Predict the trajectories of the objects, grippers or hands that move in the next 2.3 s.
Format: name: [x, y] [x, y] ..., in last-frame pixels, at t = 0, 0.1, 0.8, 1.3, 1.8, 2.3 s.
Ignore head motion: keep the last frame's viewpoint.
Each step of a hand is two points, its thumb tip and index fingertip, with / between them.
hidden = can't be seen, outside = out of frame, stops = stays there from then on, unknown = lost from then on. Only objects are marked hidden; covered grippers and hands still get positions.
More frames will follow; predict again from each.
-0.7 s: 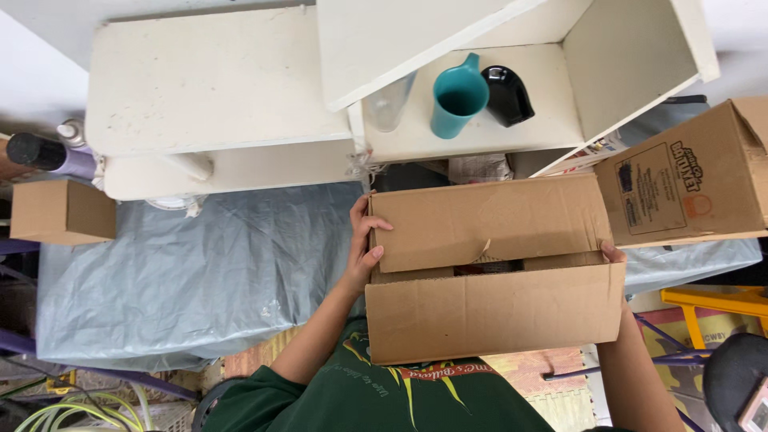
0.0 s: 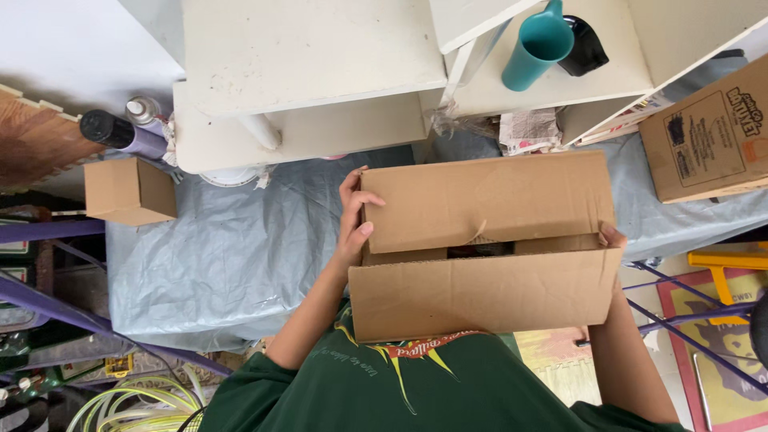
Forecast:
long plain cardboard box: [485, 247] [459, 241] [386, 214] [383, 211] [377, 215] [377, 215]
left hand: [370, 224]/[381, 202] [341, 229]/[352, 206] [241, 225]/[254, 192] [250, 265]/[257, 220] [338, 275]/[327, 225] [547, 246]/[551, 203]
right hand: [606, 224]/[575, 211] [576, 209]/[547, 200] [498, 171]/[486, 159] [499, 186]/[486, 168] [520, 211]/[513, 196] [626, 125]/[647, 97]

